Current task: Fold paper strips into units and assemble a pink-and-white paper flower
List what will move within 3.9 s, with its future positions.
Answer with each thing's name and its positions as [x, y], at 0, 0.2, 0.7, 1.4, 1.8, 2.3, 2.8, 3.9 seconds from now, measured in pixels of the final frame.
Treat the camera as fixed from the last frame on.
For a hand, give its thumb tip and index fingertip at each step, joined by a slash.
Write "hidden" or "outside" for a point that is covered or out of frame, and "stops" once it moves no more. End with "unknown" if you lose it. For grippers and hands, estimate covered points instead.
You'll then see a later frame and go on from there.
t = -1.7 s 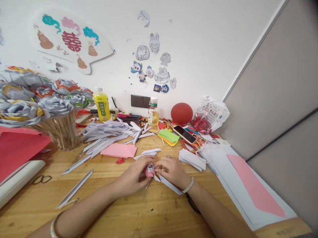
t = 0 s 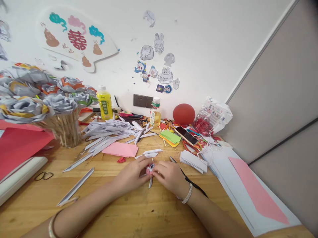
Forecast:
thin wooden stick: hidden [159, 171] [159, 171] [159, 170] [159, 171] [159, 171] [159, 171] [164, 164]
left hand: [152, 173]/[157, 164] [152, 173]/[157, 163] [152, 173]/[157, 164] [153, 173]/[157, 164] [153, 173]/[157, 164] [153, 174]/[157, 164] [153, 174]/[157, 165] [153, 177]/[151, 165]
right hand: [153, 172]/[154, 174] [154, 171]/[154, 175] [154, 172]/[155, 177] [153, 171]/[154, 175] [153, 172]/[154, 176] [155, 172]/[155, 175] [154, 173]/[155, 176] [160, 163]/[156, 165]

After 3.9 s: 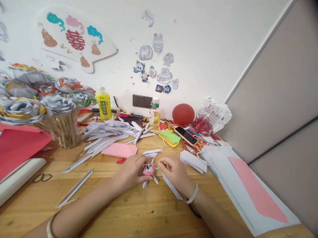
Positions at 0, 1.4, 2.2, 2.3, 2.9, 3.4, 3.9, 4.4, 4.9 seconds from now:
thin wooden stick: [163, 164] [164, 162] [157, 173] [157, 173] [160, 166] [156, 171] hidden hidden hidden
left hand: [153, 178]/[150, 166] [152, 178]/[154, 171] [152, 179]/[155, 173] [152, 179]/[155, 173] [151, 179]/[152, 164] [151, 177]/[155, 166] [151, 177]/[153, 168] stops
right hand: [160, 164]/[156, 166] [150, 176]/[151, 177] [150, 178]/[152, 178] [150, 178]/[152, 178] [156, 168]/[156, 169] [153, 174]/[154, 175] [154, 175]/[156, 177] stops

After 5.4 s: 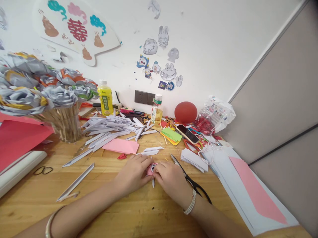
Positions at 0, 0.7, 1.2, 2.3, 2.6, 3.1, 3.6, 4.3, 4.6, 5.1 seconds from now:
left hand: [153, 175]/[154, 165] [153, 176]/[154, 166] [151, 176]/[159, 163] [151, 173]/[148, 168] stops

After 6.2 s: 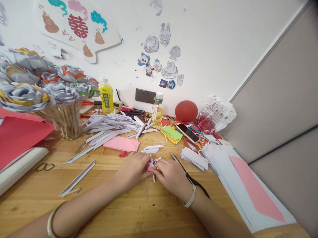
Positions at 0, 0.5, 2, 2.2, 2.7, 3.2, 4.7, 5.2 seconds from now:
left hand: [153, 171]/[149, 166] [153, 172]/[155, 159] [152, 169]/[151, 166] stops

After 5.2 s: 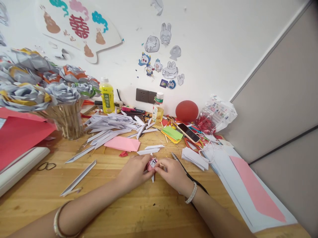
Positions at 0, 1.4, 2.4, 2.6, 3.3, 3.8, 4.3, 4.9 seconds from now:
thin wooden stick: [160, 165] [161, 165] [161, 165] [161, 165] [159, 166] hidden hidden [171, 154]
left hand: [154, 168]/[151, 167] [155, 166]/[152, 165] [155, 167]/[151, 166] [155, 168]/[152, 166] [153, 169]/[151, 167] [154, 169]/[151, 167] [154, 169]/[151, 168] [154, 163]/[157, 155]
right hand: [156, 168]/[155, 170] [158, 166]/[156, 170] [158, 166]/[156, 171] [157, 168]/[155, 170] [156, 168]/[157, 170] [156, 167]/[156, 171] [155, 168]/[156, 170] [166, 154]/[165, 153]

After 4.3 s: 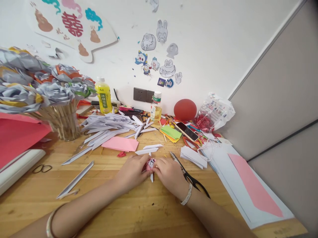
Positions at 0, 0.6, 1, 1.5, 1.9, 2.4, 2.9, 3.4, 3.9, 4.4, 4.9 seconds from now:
pink-and-white paper flower: [151, 164] [155, 160] [154, 163] [156, 166] [153, 164] [152, 173] [152, 174] [153, 169] [154, 181] stops
thin wooden stick: hidden [169, 154] [167, 154] [167, 156] [166, 158] [165, 160] [164, 160] [164, 161] [164, 163] [163, 163] [163, 165]
left hand: [153, 168]/[149, 167] [152, 163]/[156, 155] [156, 171]/[154, 159] [150, 158]/[151, 157] [149, 156]/[149, 152] [153, 162]/[151, 162] [151, 163]/[148, 164] [154, 162]/[150, 163] [154, 170]/[153, 172] [154, 172]/[151, 174] [156, 165]/[154, 171]
right hand: [153, 167]/[155, 170] [165, 153]/[163, 152] [162, 156]/[162, 156] [161, 159]/[161, 157] [159, 164]/[155, 156] [154, 165]/[155, 164] [153, 166]/[156, 165] [156, 165]/[153, 165] [154, 171]/[156, 170] [153, 171]/[156, 171] [154, 172]/[153, 172]

